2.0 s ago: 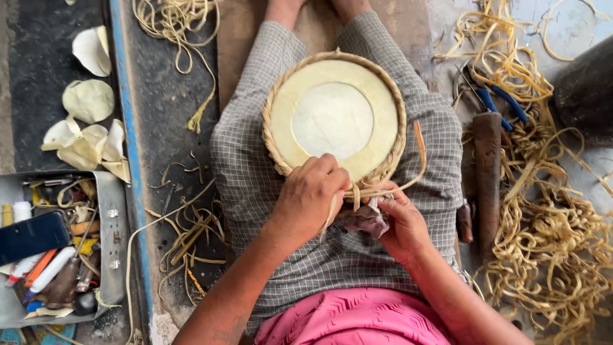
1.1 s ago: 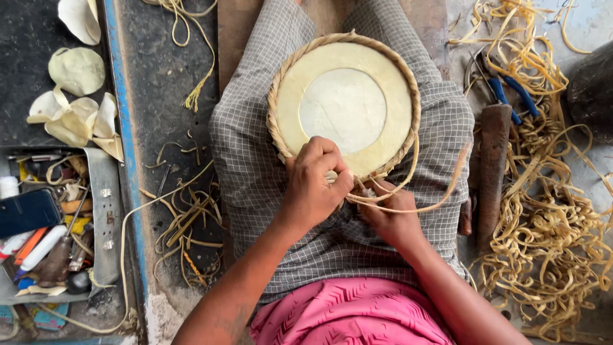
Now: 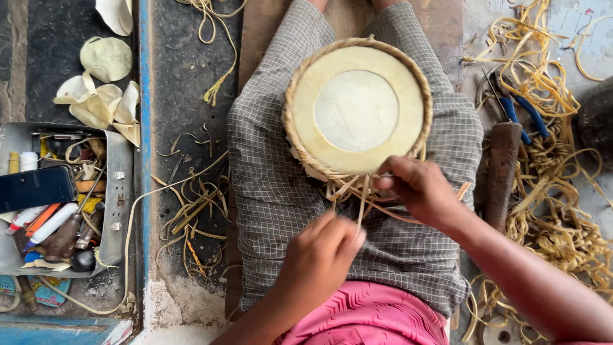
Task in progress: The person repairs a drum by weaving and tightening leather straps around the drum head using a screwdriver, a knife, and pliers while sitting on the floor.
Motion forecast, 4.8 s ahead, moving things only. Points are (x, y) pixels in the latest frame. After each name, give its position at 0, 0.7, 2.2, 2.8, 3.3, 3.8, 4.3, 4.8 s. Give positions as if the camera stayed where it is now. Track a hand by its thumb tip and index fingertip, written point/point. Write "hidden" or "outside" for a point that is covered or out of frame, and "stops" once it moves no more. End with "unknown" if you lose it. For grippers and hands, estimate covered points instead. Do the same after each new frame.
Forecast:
small drum with cream skin head and braided rim: (356, 111) (355, 107) (356, 116) (357, 117) (357, 121) (351, 123) (347, 113) (354, 115)
small pale purple rag: (385, 182) (387, 242) (342, 219) (366, 220) (397, 207) (457, 232) (525, 261) (360, 198)
tan rawhide lacing strap: (363, 206) (379, 192) (356, 182) (370, 185) (391, 186) (423, 215) (417, 197) (370, 190)
left hand: (354, 231)/(346, 236) (369, 195)/(373, 172) (345, 160)/(345, 151) (354, 190)/(362, 173) (354, 185)/(382, 182) (358, 194)/(356, 180) (359, 202)/(360, 198) (359, 213)/(354, 201)
right hand: (390, 186)/(395, 189) (390, 216)/(391, 186) (366, 197)/(354, 198) (370, 217)/(360, 193) (389, 208)/(390, 202) (450, 242)/(463, 267) (501, 250)/(490, 233) (369, 206)/(359, 184)

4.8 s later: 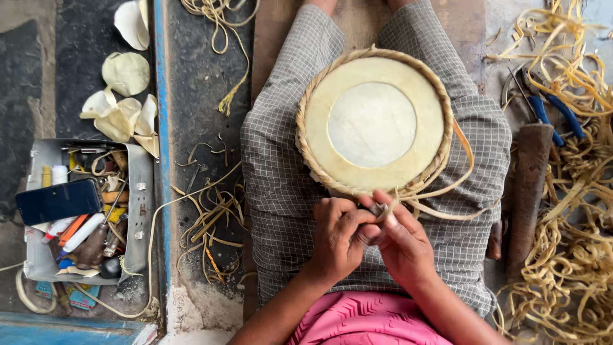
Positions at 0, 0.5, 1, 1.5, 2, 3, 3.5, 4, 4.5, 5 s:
small drum with cream skin head and braided rim: (374, 124) (373, 124) (369, 126) (374, 125) (370, 126) (367, 123) (381, 121) (380, 96) (383, 97) (386, 92)
long screwdriver-like awl with wooden handle: (494, 234) (494, 234) (494, 234) (494, 234) (495, 227) (497, 217) (494, 224) (530, 252) (462, 228) (458, 227)
small pale purple rag: (379, 211) (392, 266) (408, 246) (434, 214) (498, 266) hidden hidden hidden hidden hidden
tan rawhide lacing strap: (391, 207) (395, 207) (395, 217) (395, 216) (451, 225) (462, 208) stops
rawhide strap with orange tip: (467, 172) (467, 172) (467, 172) (467, 172) (467, 172) (519, 187) (528, 203) (514, 150) (515, 104) (519, 106)
left hand: (379, 232)/(373, 218) (370, 185)/(366, 180) (374, 203)/(379, 187) (377, 199)/(402, 196) (384, 206)/(386, 193) (386, 194)/(388, 185) (390, 194)/(390, 189) (382, 161)/(379, 157) (383, 133)/(383, 126) (381, 140)/(382, 132)
right hand: (389, 219)/(378, 195) (399, 219)/(392, 233) (409, 244)/(399, 213) (416, 213)/(415, 210) (471, 262)/(466, 277) (502, 253)/(506, 238) (482, 231)/(502, 228) (519, 281)/(529, 247) (456, 263)/(454, 223) (451, 262)/(450, 224)

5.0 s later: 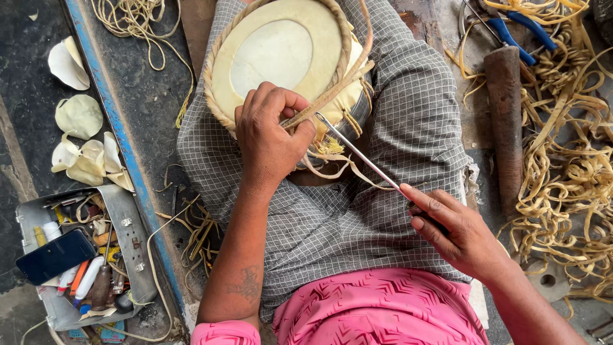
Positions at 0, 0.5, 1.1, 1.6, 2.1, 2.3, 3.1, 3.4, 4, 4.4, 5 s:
small drum with cream skin head and braided rim: (283, 72) (294, 88) (281, 101) (258, 113) stops
long screwdriver-like awl with wooden handle: (399, 190) (376, 199) (343, 198) (353, 219) (353, 219) (353, 219) (353, 219) (353, 219) (353, 219) (353, 219) (351, 208)
tan rawhide lacing strap: (356, 172) (333, 176) (316, 179) (317, 240) (370, 226) (381, 213) (279, 149) (277, 128) (284, 120) (294, 113) (269, 124)
rawhide strap with orange tip: (359, 62) (384, 135) (314, 225) stops
left hand: (306, 120)/(300, 112) (332, 152)/(328, 141) (321, 176)/(314, 181) (319, 209)/(310, 193) (369, 245)/(335, 230) (353, 242)/(321, 227) (292, 132)/(289, 124) (295, 116)/(291, 117) (298, 110)/(297, 114) (299, 118)/(292, 116) (280, 152)/(273, 147)
right hand: (414, 224)/(404, 185) (388, 216)/(378, 187) (357, 229)/(349, 210) (332, 288)/(329, 279) (403, 219)/(401, 201) (444, 203)/(441, 186) (378, 157)/(398, 150) (360, 147)/(375, 142) (316, 114)/(316, 99) (313, 98)/(320, 93) (354, 185)/(365, 175)

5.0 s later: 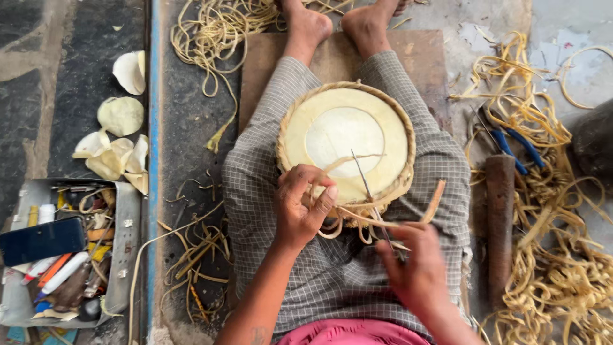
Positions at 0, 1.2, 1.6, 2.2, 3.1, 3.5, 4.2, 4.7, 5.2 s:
long screwdriver-like awl with wooden handle: (391, 244) hidden hidden (473, 262) stops
small pale purple rag: hidden hidden hidden (357, 221) (390, 229) hidden hidden hidden (451, 234)
tan rawhide lacing strap: (337, 163) (382, 238) (363, 213) (366, 213) (370, 215) (390, 231) (429, 205) (383, 228) (413, 226)
rawhide strap with orange tip: (421, 220) (417, 215) (413, 224) (420, 190) stops
left hand: (336, 187)/(330, 183) (350, 208)/(333, 206) (356, 219)/(352, 210) (349, 233)/(350, 220) (355, 219)/(360, 202) (347, 218)/(356, 212) (337, 221)/(329, 217) (352, 220)/(342, 214) (354, 225)/(350, 212)
right hand: (384, 233)/(396, 225) (465, 251)/(466, 235) (442, 222)/(438, 206) (365, 237)/(354, 212) (385, 239)/(381, 210) (402, 258)/(410, 246) (443, 235)/(443, 220) (401, 234)/(407, 228) (447, 277)/(450, 285)

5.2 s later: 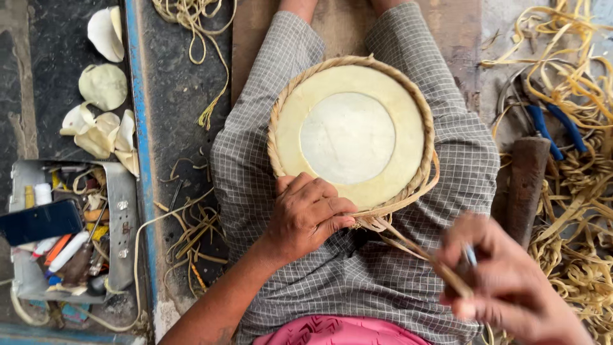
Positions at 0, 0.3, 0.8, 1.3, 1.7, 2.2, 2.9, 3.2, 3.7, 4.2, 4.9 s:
small drum with cream skin head and braided rim: (350, 137) (351, 134) (352, 122) (372, 129) (371, 123) (379, 107) (386, 94) (382, 86) (371, 80) (370, 80) (362, 104)
long screwdriver-like awl with wooden handle: (490, 248) (490, 248) (490, 248) (483, 244) (479, 242) (555, 270) (445, 244) (436, 237) (429, 242) (427, 237) (407, 238)
small pale purple rag: (468, 255) (477, 236) (486, 217) (492, 206) hidden hidden hidden hidden hidden hidden hidden
tan rawhide lacing strap: (421, 251) (409, 232) (387, 245) (421, 245) (421, 245) (421, 245) hidden hidden hidden hidden hidden
rawhide strap with orange tip: (426, 189) (426, 189) (440, 204) (449, 213) (449, 200) (448, 113) (446, 115) (449, 113) (448, 117) (450, 132) (443, 167)
left hand: (355, 224)/(352, 207) (353, 224)/(353, 208) (370, 205)/(361, 194) (365, 206)/(363, 196) (364, 192)/(367, 183) (369, 123)/(366, 108) (372, 131)/(371, 114) (372, 138)/(373, 120) (366, 145)/(365, 126) (366, 154)/(369, 135) (368, 173)/(367, 160)
right hand: (457, 315)/(459, 311) (451, 271)/(446, 276) (374, 327)/(375, 306) (487, 216)/(497, 194) (488, 258)/(494, 254) (548, 303)/(540, 276) (458, 270)/(448, 234) (455, 258)/(444, 231) (449, 254)/(427, 235) (432, 252)/(420, 229) (409, 256)/(392, 213)

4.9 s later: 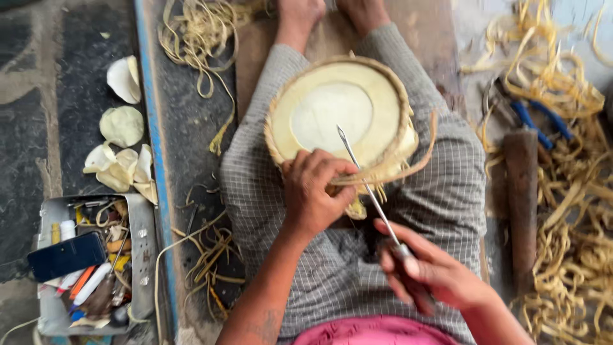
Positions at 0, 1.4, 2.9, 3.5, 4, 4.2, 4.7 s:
small drum with cream skin head and braided rim: (338, 121) (313, 143) stops
long screwdriver-like awl with wooden handle: (395, 240) (385, 248) stops
tan rawhide lacing strap: hidden (352, 248) (403, 262) (321, 234) (299, 252) (299, 254) (328, 236)
rawhide strap with orange tip: (414, 169) (405, 195) (405, 195) (405, 195) (405, 195) (405, 195) hidden
left hand: (354, 183)/(351, 170) (348, 199)/(344, 201) (347, 294)/(349, 253) (394, 253)/(389, 244) (330, 155)/(327, 153) (329, 154)/(325, 155) (342, 156)/(337, 154)
right hand: (401, 258)/(382, 220) (361, 272)/(342, 270) (504, 219)/(494, 209) (410, 240)/(426, 226) (412, 252)/(415, 245) (404, 254)/(403, 249) (355, 159)/(352, 143)

